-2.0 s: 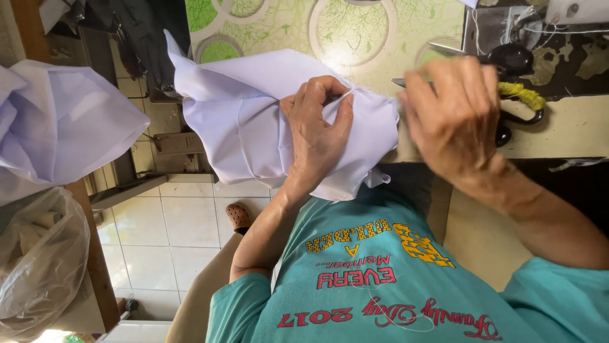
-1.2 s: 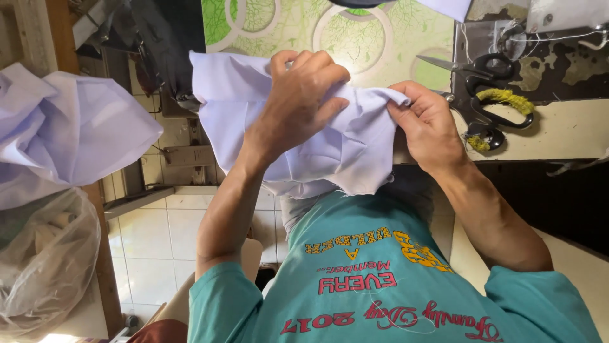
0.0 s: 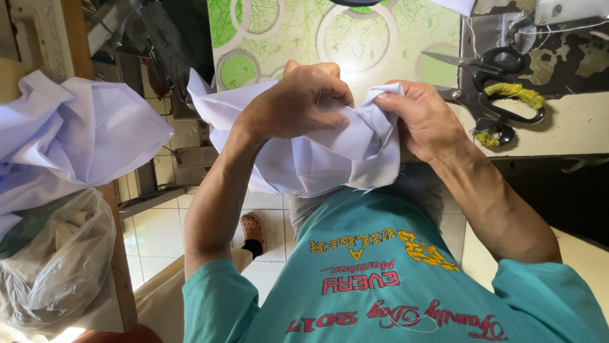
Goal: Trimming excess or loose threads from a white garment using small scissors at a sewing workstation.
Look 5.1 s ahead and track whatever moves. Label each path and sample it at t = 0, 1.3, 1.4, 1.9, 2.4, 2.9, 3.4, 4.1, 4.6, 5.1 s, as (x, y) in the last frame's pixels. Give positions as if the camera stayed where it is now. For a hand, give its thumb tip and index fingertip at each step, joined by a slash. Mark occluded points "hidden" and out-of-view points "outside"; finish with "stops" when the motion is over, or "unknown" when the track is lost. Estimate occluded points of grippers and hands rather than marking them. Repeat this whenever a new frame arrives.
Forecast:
small black-handled scissors: (481, 64) (481, 64) (481, 64) (481, 57) (421, 98) (405, 96) (382, 126) (381, 117) stops
left hand: (343, 121)/(348, 118) (369, 132)/(374, 106) (362, 129)/(367, 119) (358, 74)/(351, 73) (357, 99)/(356, 98) (355, 106)/(351, 100) (357, 107)/(354, 104) stops
right hand: (376, 98)/(370, 105) (362, 116)/(358, 110) (362, 115)/(356, 106) (455, 49)/(460, 50) (383, 108)/(397, 77) (399, 84)/(391, 79) (378, 111)/(374, 113) stops

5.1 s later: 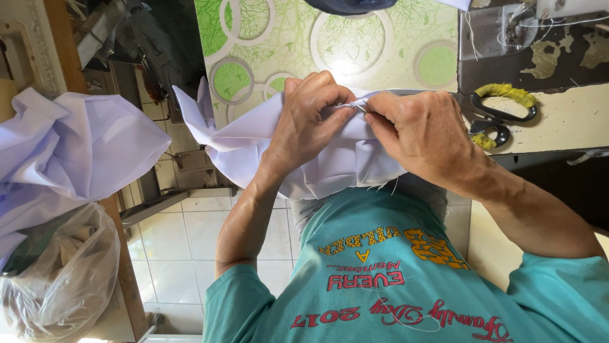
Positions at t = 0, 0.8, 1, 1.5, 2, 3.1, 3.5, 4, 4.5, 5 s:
small black-handled scissors: (379, 119) (383, 122) (380, 120) (379, 117) (383, 122) (382, 119) (379, 114) (384, 118) (397, 101) (401, 109)
left hand: (355, 111)/(353, 109) (356, 111)/(354, 109) (356, 111)/(354, 108) (357, 109)/(354, 108) (356, 109)/(354, 108) (359, 104)/(352, 106) (359, 107)/(357, 107) (356, 108)/(357, 105) (353, 113)/(342, 97) (344, 92)/(340, 103)
right hand: (371, 114)/(372, 117) (376, 108)/(373, 112) (374, 114)/(371, 116) (372, 111)/(370, 113) (371, 109)/(369, 116) (371, 106)/(369, 96) (371, 111)/(374, 120) (374, 108)/(373, 110) (366, 98)/(385, 87) (376, 111)/(382, 108)

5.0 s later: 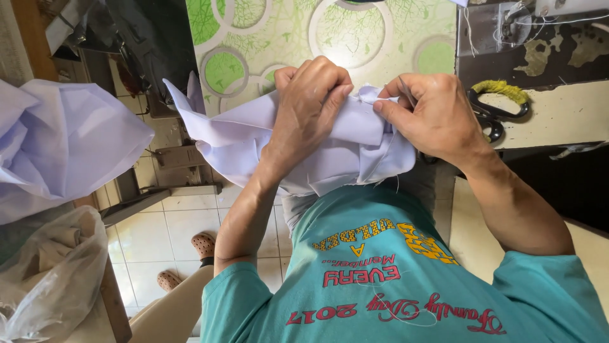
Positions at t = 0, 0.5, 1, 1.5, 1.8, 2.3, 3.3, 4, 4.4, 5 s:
small black-handled scissors: (407, 103) (408, 102) hidden hidden hidden (394, 89) (427, 133) (414, 126) (410, 124) (405, 122)
left hand: (350, 84)/(344, 96) (334, 133)/(348, 109) (339, 127)/(351, 122) (341, 125)/(350, 118) (338, 123)/(349, 117) (336, 118)/(343, 113) (350, 84)/(330, 95) (357, 74)/(315, 82) (366, 86)/(333, 99) (362, 85)/(329, 98)
right hand: (378, 106)/(383, 102) (379, 105)/(386, 102) (404, 110)/(399, 99) (375, 103)/(385, 117) (378, 99)/(384, 109) (366, 99)/(381, 86) (416, 68)/(418, 75) (372, 110)/(390, 96) (374, 122)/(374, 112) (374, 96)/(377, 119)

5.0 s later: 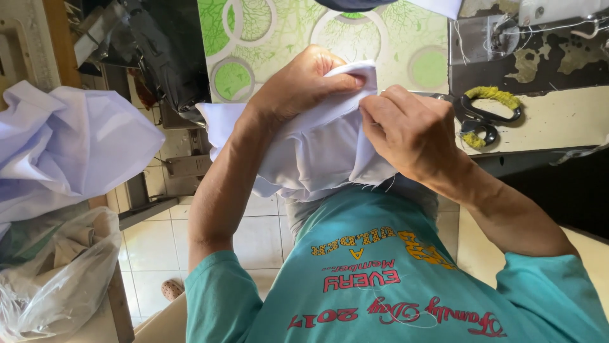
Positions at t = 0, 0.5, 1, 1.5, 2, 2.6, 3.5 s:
small black-handled scissors: (401, 121) (396, 118) (391, 118) (388, 119) (386, 113) (353, 119) (352, 120)
left hand: (360, 86)/(330, 97) (361, 81)/(328, 90) (359, 82)/(322, 93) (359, 80)/(322, 90) (357, 79)/(319, 87) (359, 81)/(322, 86) (357, 81)/(328, 97)
right hand: (372, 97)/(375, 118) (381, 99)/(385, 113) (378, 98)/(382, 113) (380, 93)/(383, 112) (376, 94)/(382, 105) (351, 104)/(360, 119) (351, 105)/(355, 117)

